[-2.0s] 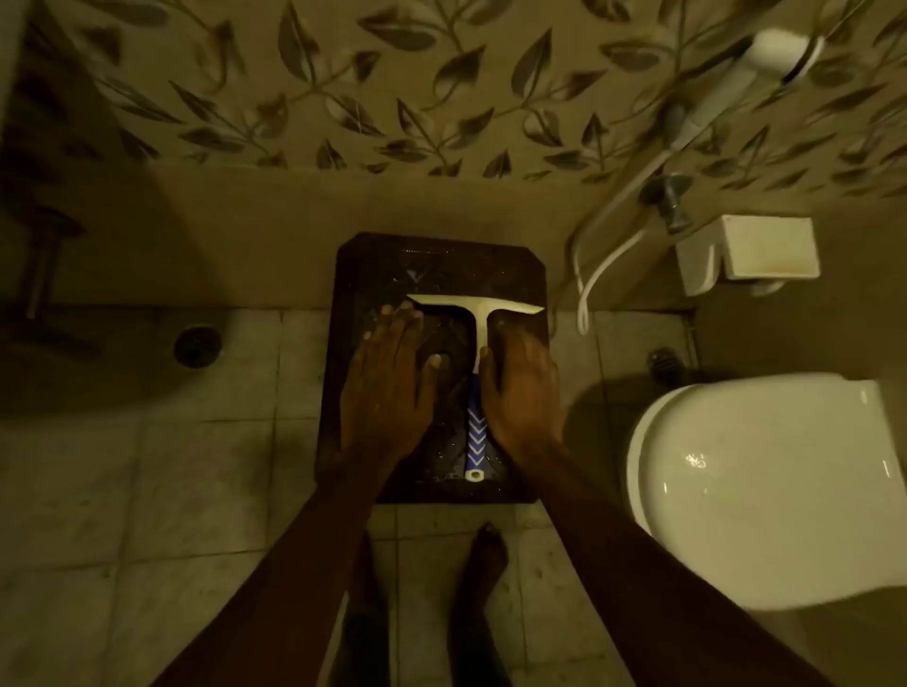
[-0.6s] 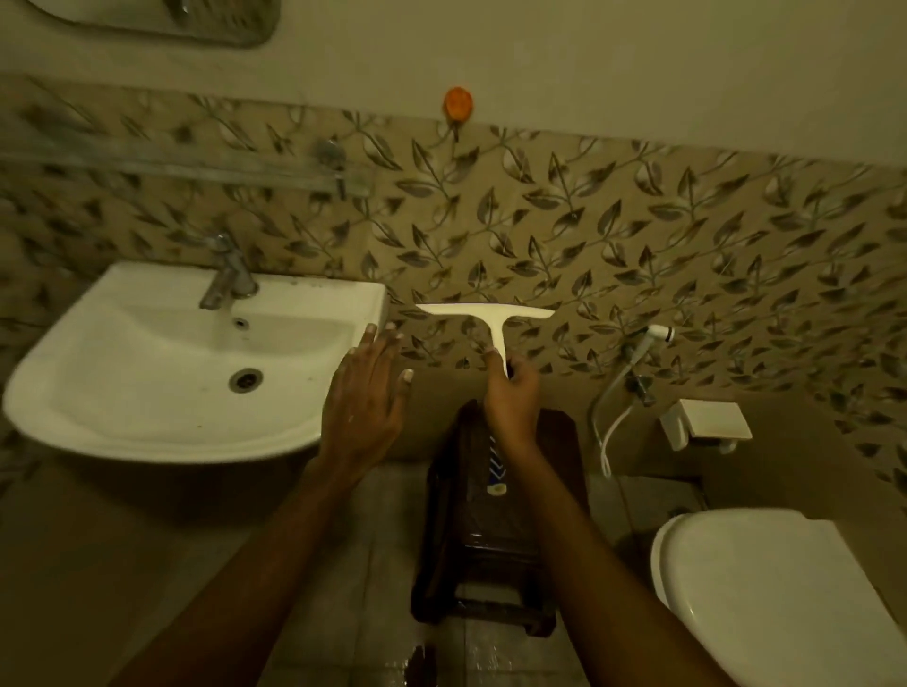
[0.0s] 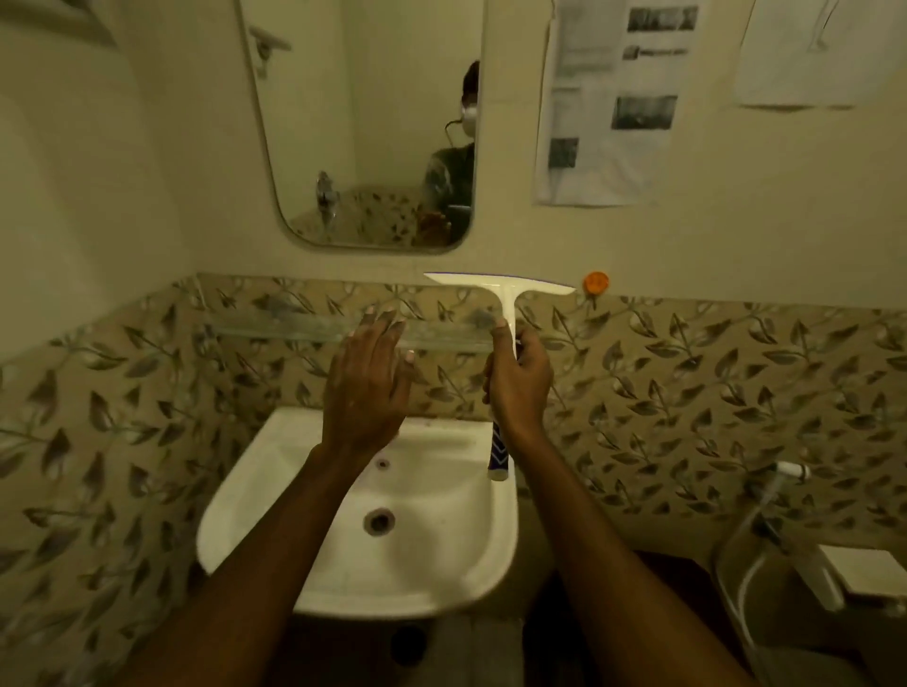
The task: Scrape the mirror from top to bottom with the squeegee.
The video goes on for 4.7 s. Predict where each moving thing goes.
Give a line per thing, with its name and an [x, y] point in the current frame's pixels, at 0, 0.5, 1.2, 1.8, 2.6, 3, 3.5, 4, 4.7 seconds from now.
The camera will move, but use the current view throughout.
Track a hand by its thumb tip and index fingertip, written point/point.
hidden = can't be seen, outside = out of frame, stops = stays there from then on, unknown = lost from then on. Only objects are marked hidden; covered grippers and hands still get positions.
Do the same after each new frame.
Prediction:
white squeegee with blue patterned handle: [509, 333] [439, 168] outside outside [448, 30] outside [449, 6] [443, 24] [449, 71]
left hand: [405, 355]/[400, 322] [347, 193]/[344, 170] outside [254, 1]/[242, 14] [233, 3]/[254, 33] [235, 6]/[257, 43] [234, 8]/[252, 37] [236, 9]/[256, 41] [229, 16]/[256, 54]
right hand: [502, 323]/[491, 345] [435, 169]/[423, 180] outside outside [443, 3]/[445, 36] outside outside [439, 10]/[436, 32] [448, 64]/[442, 81]

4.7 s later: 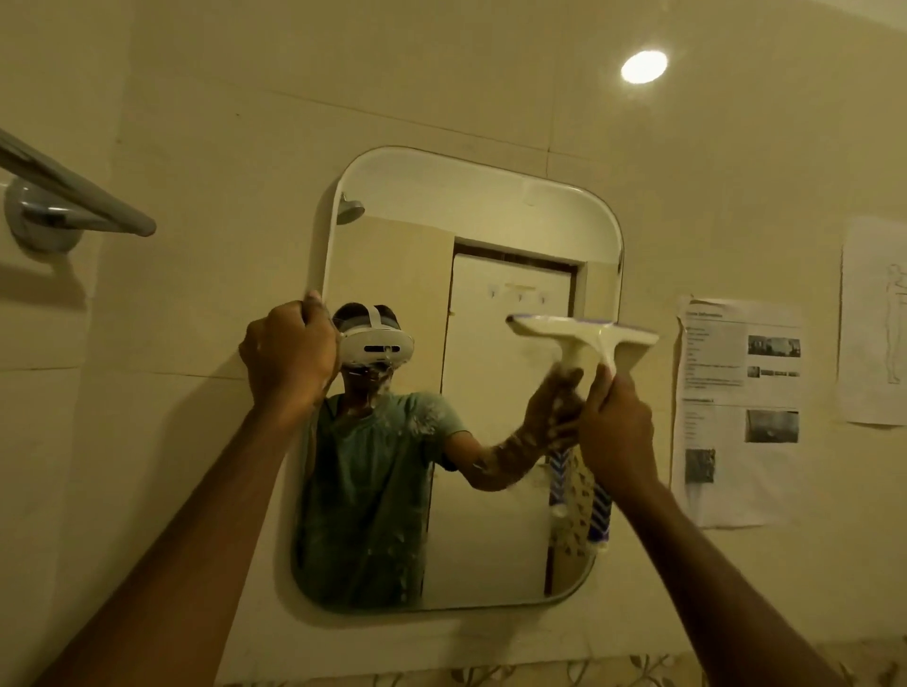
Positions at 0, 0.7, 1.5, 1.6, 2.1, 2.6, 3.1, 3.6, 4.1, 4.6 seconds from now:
white squeegee with blue patterned handle: [607, 381] [607, 430] [617, 500] [625, 481] [623, 555] [627, 552] [625, 522] [631, 540] [623, 615] [626, 685]
left hand: [304, 289]/[323, 332] [298, 343]/[316, 383] [297, 346]/[315, 380] [296, 346]/[313, 378] [292, 362]/[310, 406] [299, 363]/[309, 387] [305, 362]/[307, 391] [303, 364]/[308, 395] stops
right hand: [596, 370]/[583, 385] [599, 424]/[586, 438] [612, 483]/[599, 502] [618, 453]/[600, 477] [611, 542]/[601, 564] [617, 534]/[606, 554] [620, 497]/[605, 518] [629, 515]/[612, 541] [616, 592]/[608, 619] [619, 657]/outside

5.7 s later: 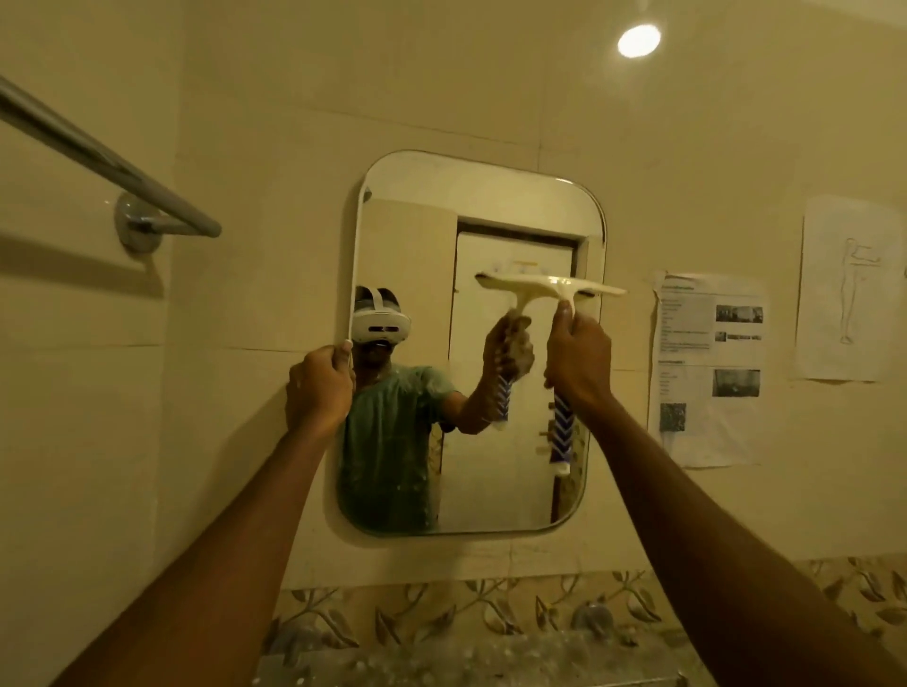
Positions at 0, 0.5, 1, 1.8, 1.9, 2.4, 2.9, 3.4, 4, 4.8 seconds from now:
white squeegee with blue patterned handle: [565, 333] [567, 241] [547, 299] [558, 320] [567, 283] [563, 351] [553, 352] [575, 250] [572, 275] [555, 372]
right hand: [564, 302]/[546, 331] [569, 200]/[549, 236] [546, 275]/[528, 303] [554, 290]/[535, 324] [565, 243]/[548, 278] [559, 325]/[537, 355] [546, 329]/[532, 360] [568, 209]/[553, 247] [571, 237]/[552, 276] [549, 351]/[532, 381]

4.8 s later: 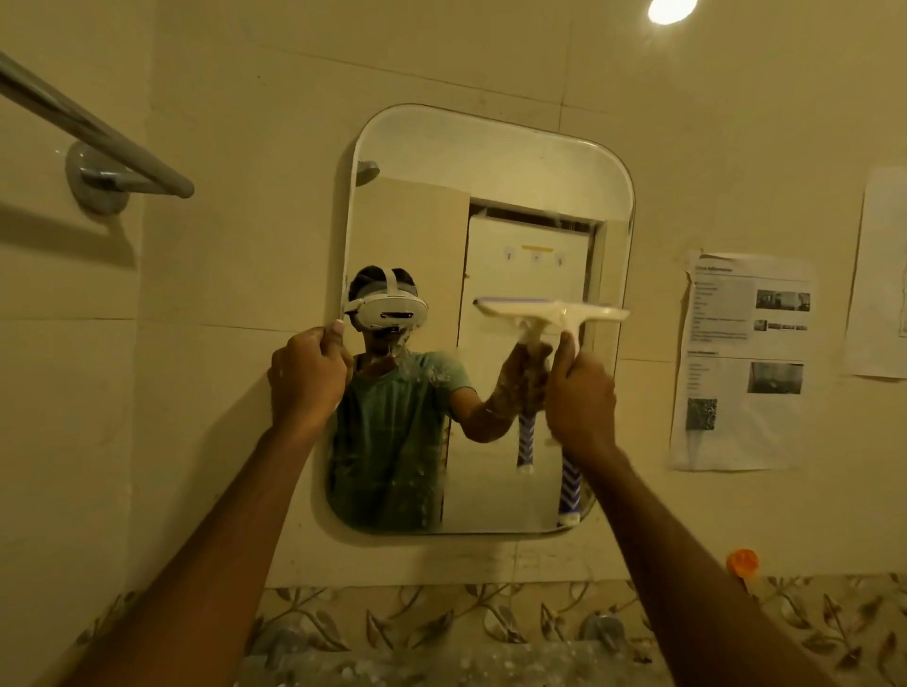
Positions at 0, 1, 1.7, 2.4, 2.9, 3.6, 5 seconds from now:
white squeegee with blue patterned handle: [571, 360] [558, 497] [557, 502] [559, 511] [546, 590] [553, 615] [528, 248]
left hand: [332, 320]/[343, 355] [334, 321]/[340, 365] [328, 357]/[341, 394] [328, 385]/[336, 424] [329, 385]/[338, 426] [328, 386]/[333, 418] [319, 352]/[314, 362]
right hand: [565, 336]/[544, 369] [552, 470]/[535, 507] [554, 472]/[535, 510] [553, 480]/[536, 523] [540, 562]/[522, 606] [549, 580]/[536, 631] [529, 211]/[508, 238]

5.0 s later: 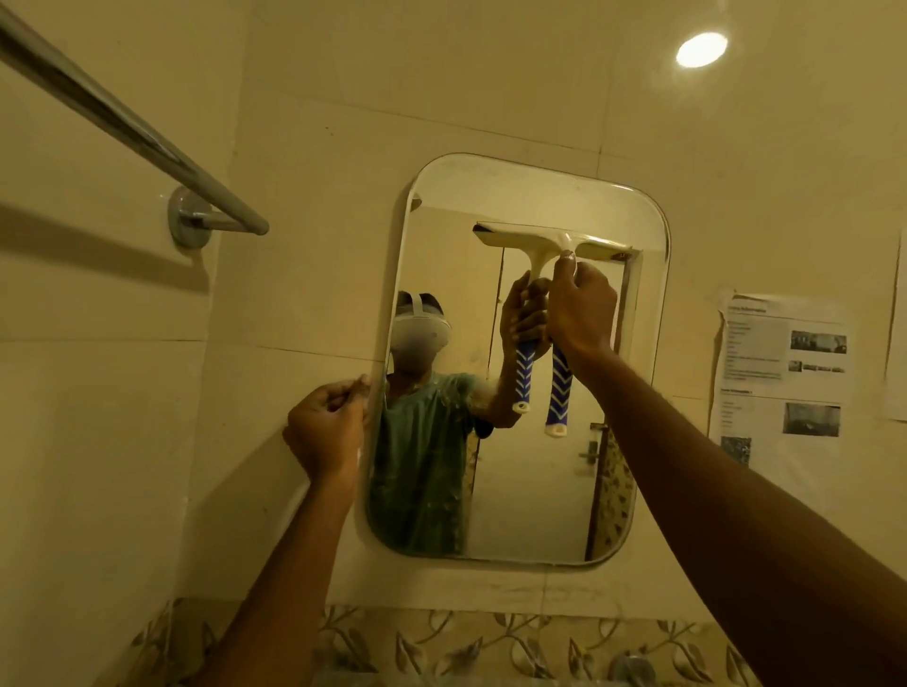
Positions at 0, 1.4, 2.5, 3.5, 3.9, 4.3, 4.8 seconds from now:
white squeegee with blue patterned handle: [567, 288] [552, 341] [559, 337] [521, 535] [532, 466] [523, 586] [511, 605]
left hand: [367, 378]/[362, 387] [396, 270]/[390, 305] [390, 313]/[379, 349] [384, 373]/[376, 403] [380, 400]/[373, 429] [379, 403]/[375, 422] [378, 402]/[373, 418]
right hand: [569, 253]/[548, 277] [547, 319]/[529, 344] [559, 305]/[536, 334] [515, 507]/[498, 537] [530, 436]/[510, 473] [518, 547]/[505, 595] [509, 573]/[493, 616]

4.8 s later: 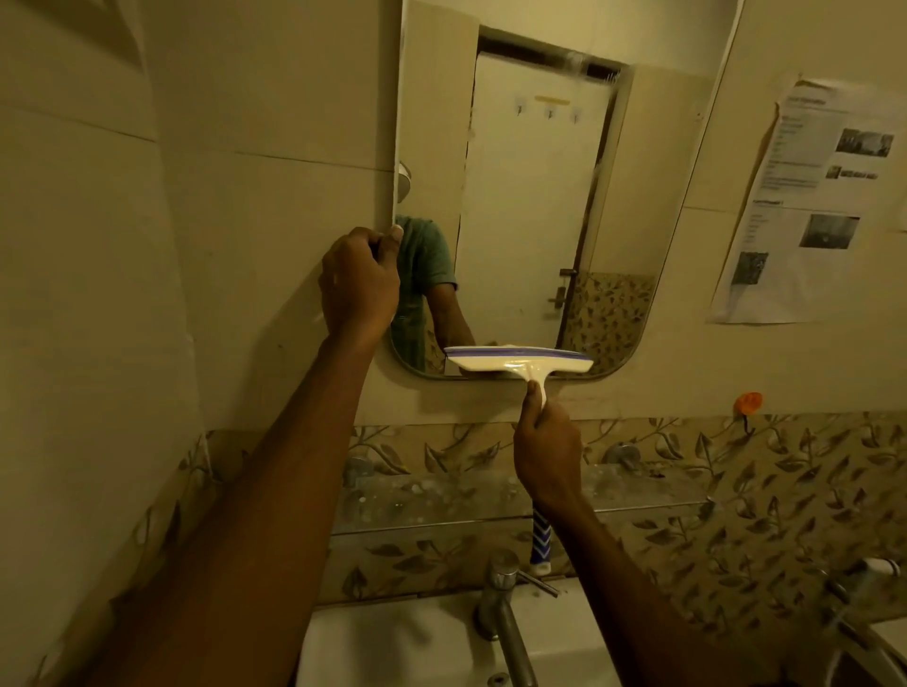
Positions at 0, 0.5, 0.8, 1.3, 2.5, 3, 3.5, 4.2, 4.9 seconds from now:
white squeegee with blue patterned handle: [537, 411] [543, 442] [564, 312] [568, 0] [503, 310] [493, 343] [497, 319] [465, 360] [476, 359]
left hand: [393, 220]/[385, 243] [396, 219]/[385, 264] [401, 111]/[398, 141] outside/[406, 47] [352, 11]/[404, 60] [384, 55]/[404, 81] [379, 108]/[396, 125] [380, 157]/[397, 186] [389, 171]/[394, 204]
right hand: [536, 385]/[519, 422] [544, 413]/[528, 455] [569, 282]/[547, 325] outside [490, 281]/[476, 306] [475, 326]/[463, 342] [476, 295]/[464, 316] [431, 352]/[451, 356] [461, 365]/[458, 351]

